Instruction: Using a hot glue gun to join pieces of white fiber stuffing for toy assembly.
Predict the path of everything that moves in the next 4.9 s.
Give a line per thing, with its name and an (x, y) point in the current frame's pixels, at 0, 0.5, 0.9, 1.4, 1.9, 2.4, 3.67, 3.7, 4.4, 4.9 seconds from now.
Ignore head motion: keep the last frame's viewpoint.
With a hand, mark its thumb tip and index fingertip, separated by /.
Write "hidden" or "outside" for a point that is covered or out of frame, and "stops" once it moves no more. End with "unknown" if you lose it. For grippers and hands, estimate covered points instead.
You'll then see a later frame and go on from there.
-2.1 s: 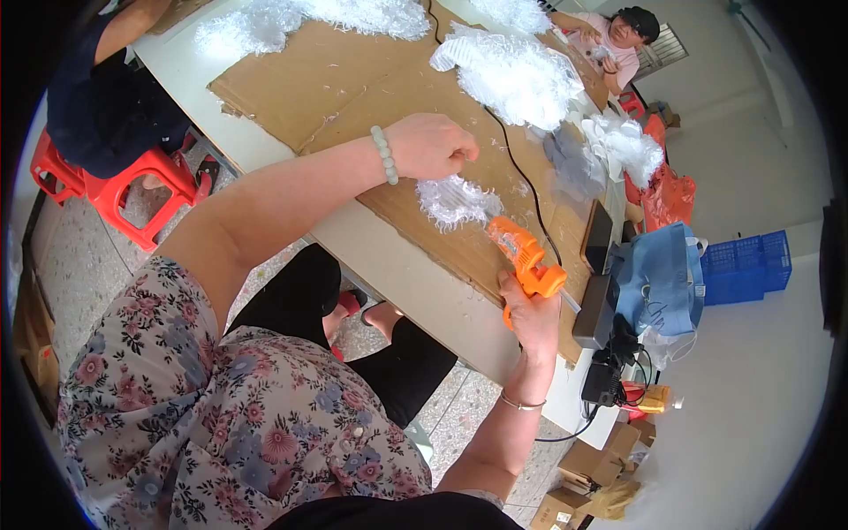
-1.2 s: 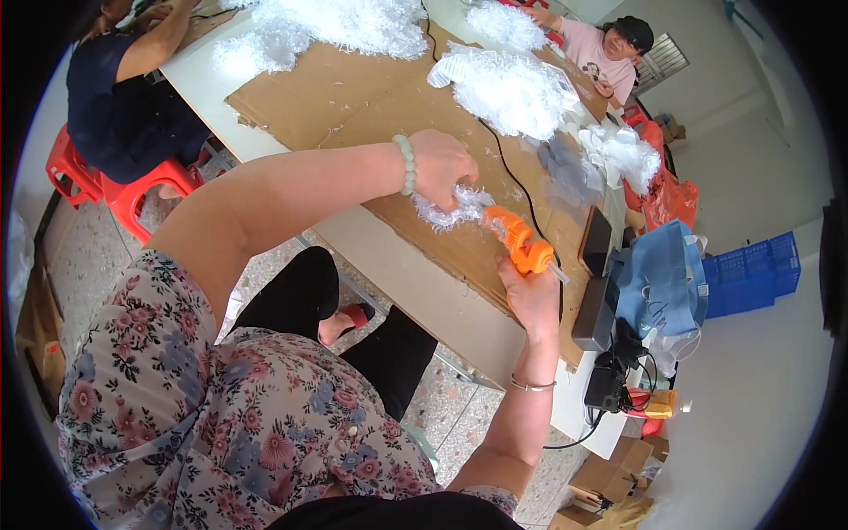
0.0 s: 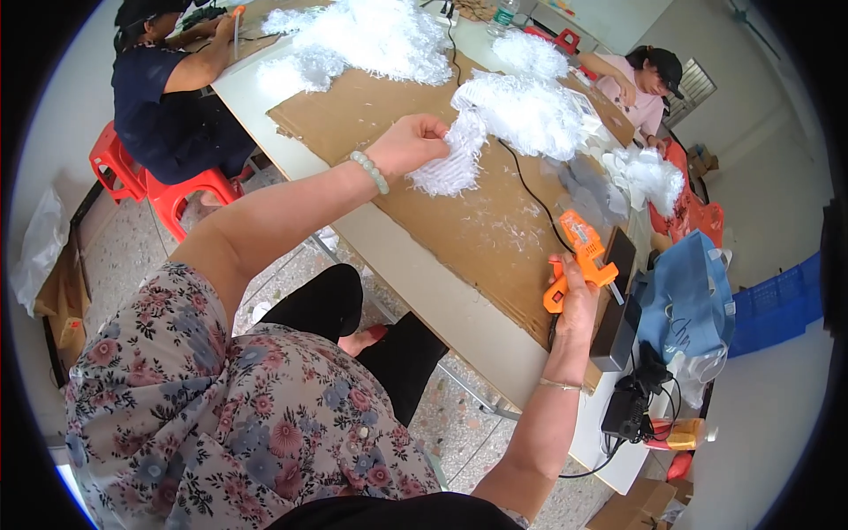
white furry fabric piece: (452, 159) (439, 136) (333, 72) (318, 65) (297, 73) hidden hidden hidden hidden hidden
white furry fabric piece: hidden hidden hidden hidden hidden hidden (519, 214) (527, 219) (469, 239) (465, 226)
left hand: (446, 155)/(448, 151) (423, 141)/(431, 128) (333, 52)/(331, 41) (321, 47)/(328, 33) (329, 105)/(318, 91) (457, 88)/(451, 82) (542, 178)/(546, 180) (552, 179)/(557, 181) (464, 230)/(490, 227) (498, 225)/(499, 224)

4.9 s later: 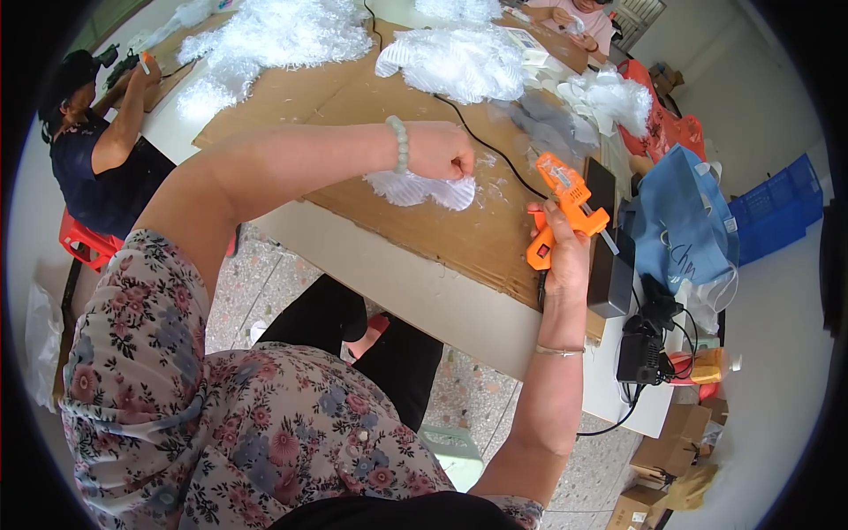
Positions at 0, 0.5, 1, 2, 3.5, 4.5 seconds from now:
orange hot glue gun: (567, 199) (544, 183) (507, 161) (520, 166) (507, 164) (500, 171)
left hand: (457, 177)/(459, 176) (412, 190)/(426, 180) (409, 149)/(415, 147) (382, 190)/(390, 183) (417, 224)/(440, 204) (373, 202)/(383, 190)
right hand: (549, 203)/(547, 196) (530, 193)/(522, 190) (493, 172)/(485, 169) (504, 173)/(496, 169) (486, 174)/(482, 170) (482, 179)/(477, 173)

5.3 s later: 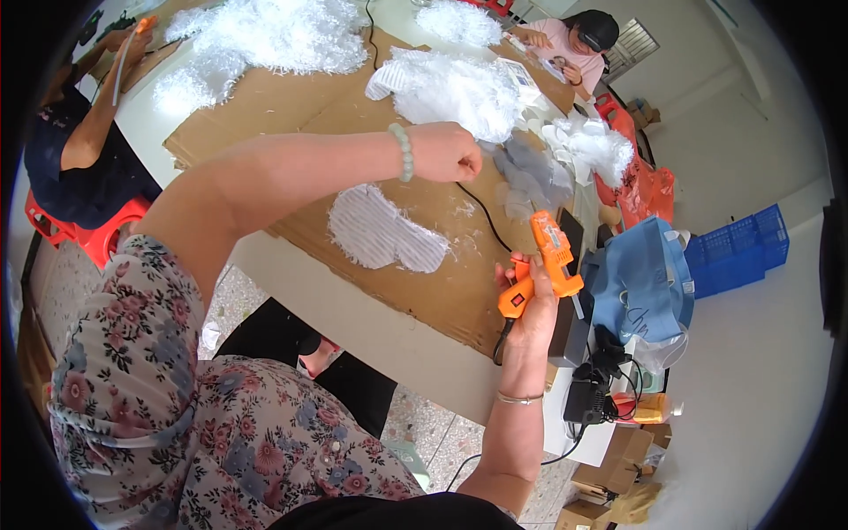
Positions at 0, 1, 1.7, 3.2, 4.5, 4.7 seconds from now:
orange hot glue gun: (551, 256) (568, 264) (574, 262) (595, 212) (519, 224) (497, 226)
translucent gray mesh piece: hidden hidden (517, 167) (532, 169) (399, 222) (397, 220)
left hand: (471, 181)/(472, 174) (450, 166)/(453, 165) (508, 154)/(514, 153) (517, 155)/(511, 151) (372, 253)/(397, 242) (367, 256)/(398, 242)
right hand: (537, 259)/(532, 254) (557, 263)/(550, 258) (561, 255)/(558, 247) (564, 200)/(571, 200) (487, 237)/(491, 230) (466, 240)/(469, 231)

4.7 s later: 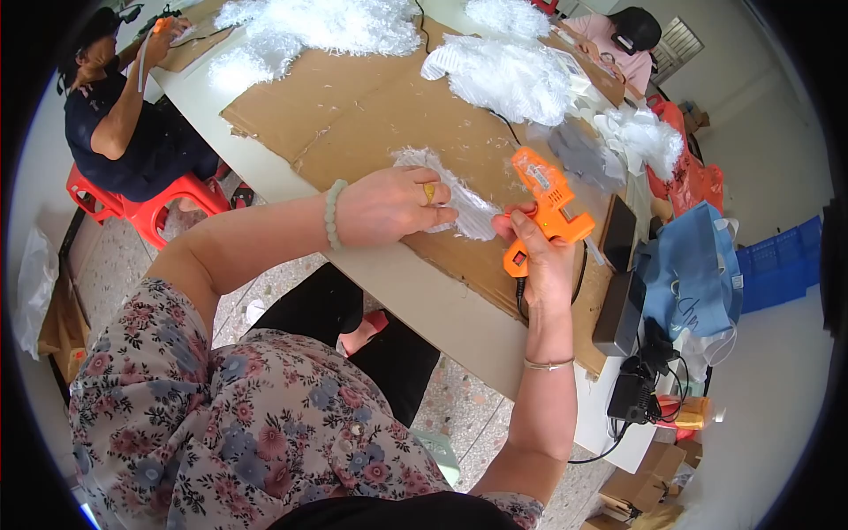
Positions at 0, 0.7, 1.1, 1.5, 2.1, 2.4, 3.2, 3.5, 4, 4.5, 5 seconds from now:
orange hot glue gun: (549, 201) (536, 202) (545, 205) (561, 245) (549, 249) (548, 250) (532, 228) (523, 219) (507, 199) (504, 193) (496, 190)
left hand: (419, 226)/(450, 213) (418, 223)/(426, 214) (417, 231)/(425, 219) (424, 245)/(433, 226) (428, 235)/(425, 231) (431, 238)/(427, 230) (427, 234)/(429, 230) (427, 234)/(429, 230) (428, 234)/(425, 235) (426, 236)/(429, 231) (421, 243)/(429, 233)
right hand: (518, 214)/(521, 207) (505, 218)/(510, 210) (515, 222)/(519, 214) (537, 268)/(548, 252) (524, 272)/(537, 264) (526, 271)/(538, 265) (517, 254)/(528, 245) (511, 245)/(521, 234) (496, 226)/(505, 218) (491, 218)/(501, 212) (485, 215)/(495, 209)

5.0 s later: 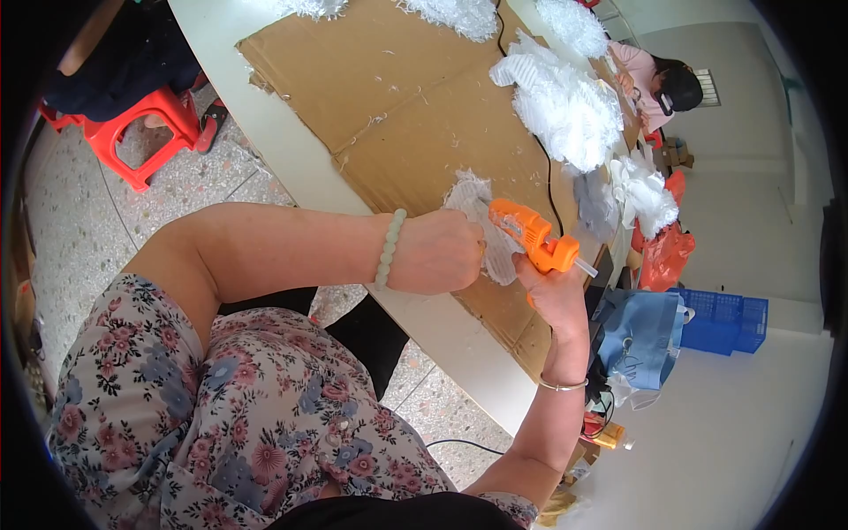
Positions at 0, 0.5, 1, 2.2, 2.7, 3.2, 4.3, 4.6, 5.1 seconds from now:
orange hot glue gun: (534, 236) (538, 241) (535, 247) (548, 271) (533, 275) (528, 266) (549, 292) (541, 286) (541, 292)
left hand: (447, 267)/(454, 255) (449, 267)/(450, 259) (449, 269)/(450, 262) (454, 267)/(445, 261) (458, 259)/(450, 252) (458, 252)/(448, 245) unknown
right hand: (517, 258)/(526, 252) (525, 263)/(529, 257) (520, 271)/(526, 266) (525, 291)/(530, 286) (511, 294)/(520, 288) (507, 284)/(513, 282) (527, 307)/(531, 305) stops

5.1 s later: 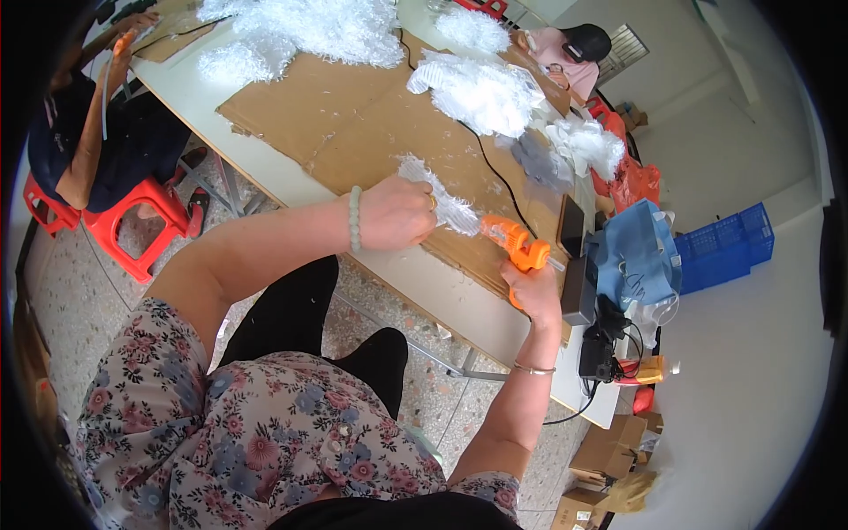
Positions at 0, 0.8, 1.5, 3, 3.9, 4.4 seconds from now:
orange hot glue gun: (517, 244) (465, 190) (463, 196) (455, 200) (455, 210) (458, 216)
white furry fabric piece: (440, 199) (440, 199) (440, 199) (440, 199) (413, 198) (418, 206)
translucent gray mesh piece: (443, 200) (443, 200) (443, 200) (443, 200) (412, 198) (416, 206)
left hand: (421, 227)/(411, 224) (418, 245)/(410, 230) (410, 240)/(402, 232) (407, 234)/(405, 229) (387, 157)/(400, 162) (400, 176)/(407, 185)
right hand: (505, 264)/(510, 260) (449, 211)/(457, 205) (451, 217)/(455, 209) (444, 224)/(449, 214) (447, 232)/(452, 225) (449, 238)/(454, 231)

